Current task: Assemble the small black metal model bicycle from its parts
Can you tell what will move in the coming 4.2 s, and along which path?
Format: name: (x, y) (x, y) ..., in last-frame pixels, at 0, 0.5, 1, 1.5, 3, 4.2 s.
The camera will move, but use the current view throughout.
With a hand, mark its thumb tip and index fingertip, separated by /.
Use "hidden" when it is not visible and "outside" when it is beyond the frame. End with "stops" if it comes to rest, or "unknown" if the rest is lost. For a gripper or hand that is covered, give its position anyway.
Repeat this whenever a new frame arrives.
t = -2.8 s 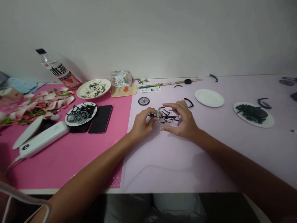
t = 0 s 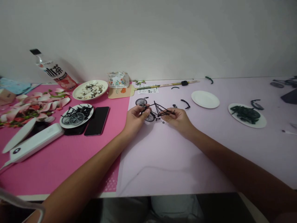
black model bicycle frame with front wheel: (156, 111) (162, 109) (158, 110) (157, 109) (142, 100) (147, 104)
left hand: (153, 110)/(147, 111) (153, 108)/(153, 108) (159, 114)/(158, 113) (157, 113)/(154, 111) (143, 103)/(140, 105) (154, 114)/(152, 114)

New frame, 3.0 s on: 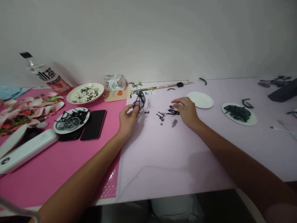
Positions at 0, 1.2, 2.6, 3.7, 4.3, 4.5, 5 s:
black model bicycle frame with front wheel: (139, 103) (144, 106) (148, 107) (153, 107) (151, 105) (148, 104) (140, 101)
left hand: (140, 105)/(138, 107) (152, 116)/(150, 116) (152, 118)/(153, 116) (158, 123)/(156, 116) (155, 122)/(155, 119) (154, 120)/(153, 116) (148, 116)/(148, 115)
right hand: (175, 103)/(171, 104) (171, 107)/(168, 109) (154, 120)/(156, 119) (156, 119)/(156, 117) (156, 122)/(156, 121) (156, 120)/(156, 120) (157, 119)/(158, 119)

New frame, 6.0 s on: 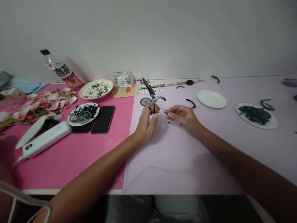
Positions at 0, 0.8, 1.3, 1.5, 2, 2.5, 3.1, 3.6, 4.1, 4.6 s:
black model bicycle frame with front wheel: (152, 98) (157, 102) (163, 104) (162, 104) (164, 108) (161, 105) (152, 100) (156, 104) (159, 105) (160, 106)
left hand: (158, 114)/(159, 114) (153, 106)/(159, 107) (156, 106)/(161, 109) (158, 111)/(159, 111) (161, 112)/(162, 111) (164, 111)/(160, 111) (156, 106)/(151, 106) (160, 110)/(155, 108) (161, 114)/(159, 111) (163, 115)/(162, 111)
right hand: (167, 114)/(167, 114) (163, 117)/(163, 117) (169, 110)/(168, 110) (168, 110)/(168, 111) (167, 109)/(169, 112) (173, 104)/(174, 106) (188, 96)/(184, 98) (182, 105)/(178, 106) (166, 114)/(164, 113) (164, 114)/(167, 112)

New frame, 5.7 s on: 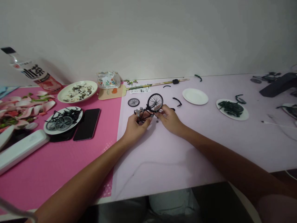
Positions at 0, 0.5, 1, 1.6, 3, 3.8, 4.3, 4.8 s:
black model bicycle frame with front wheel: (148, 110) (147, 110) (144, 109) (145, 108) (141, 107) (141, 108) (145, 109) (146, 111)
black model chain guard: hidden hidden hidden hidden (167, 110) (165, 103) (153, 119) (153, 121)
left hand: (153, 118)/(152, 115) (154, 118)/(152, 114) (152, 117)/(150, 115) (151, 116)/(153, 113) (148, 114)/(150, 111) (150, 114)/(149, 111) (151, 116)/(153, 113) (152, 117)/(151, 117)
right hand: (154, 112)/(153, 111) (153, 113)/(159, 108) (153, 114)/(160, 109) (152, 114)/(159, 109) (170, 111)/(169, 110) (171, 97)/(165, 99) (156, 112)/(152, 117) (153, 114)/(151, 116)

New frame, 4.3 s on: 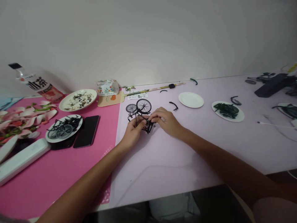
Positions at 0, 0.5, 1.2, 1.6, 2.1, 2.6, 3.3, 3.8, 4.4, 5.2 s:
black model bicycle frame with front wheel: (142, 115) (143, 117) (141, 117) (143, 114) (143, 115) (142, 115) (125, 106) (132, 109) (136, 111) (140, 115)
black model chain guard: (150, 125) (149, 127) (148, 127) (143, 124) (145, 124) (144, 124) (129, 112) (136, 116) (140, 119) (143, 123)
left hand: (147, 121)/(150, 119) (149, 122)/(147, 122) (147, 122)/(145, 122) (153, 125)/(150, 118) (155, 128)/(153, 119) (153, 126)/(151, 118) (137, 114)/(132, 108) (144, 118)/(139, 112) (149, 121)/(144, 113) (152, 124)/(147, 116)
right hand: (152, 117)/(149, 122) (149, 119)/(147, 121) (148, 121)/(146, 120) (149, 119)/(148, 117) (150, 119)/(148, 117) (151, 115)/(151, 115) (156, 119)/(154, 120) (154, 121)/(154, 126) (154, 118)/(153, 122) (150, 122)/(150, 123)

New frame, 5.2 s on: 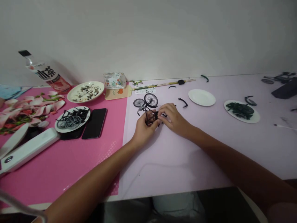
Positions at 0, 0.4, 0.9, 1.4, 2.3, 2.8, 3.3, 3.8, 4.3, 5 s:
black model bicycle frame with front wheel: (149, 110) (150, 109) (151, 109) (150, 109) (151, 109) (147, 108) (148, 109) (142, 107) stops
black model chain guard: (152, 118) (153, 118) (154, 117) (154, 118) (154, 119) (151, 116) (151, 116) (147, 114) stops
thin mini screwdriver: hidden hidden hidden hidden hidden (169, 107) (170, 106) (170, 106) (158, 115) (156, 116)
left hand: (162, 120)/(156, 111) (162, 120)/(157, 112) (161, 121)/(158, 112) (159, 121)/(160, 114) (159, 122)/(160, 117) (157, 119)/(155, 113) (157, 119)/(155, 114) (153, 116)/(151, 112) stops
right hand: (159, 117)/(159, 118) (160, 117)/(160, 113) (159, 118)/(161, 111) (159, 119)/(161, 110) (161, 116)/(165, 113) (176, 101)/(174, 102) (172, 106)/(172, 108) (168, 107)/(164, 105) (160, 117)/(156, 117) (162, 119)/(153, 118)

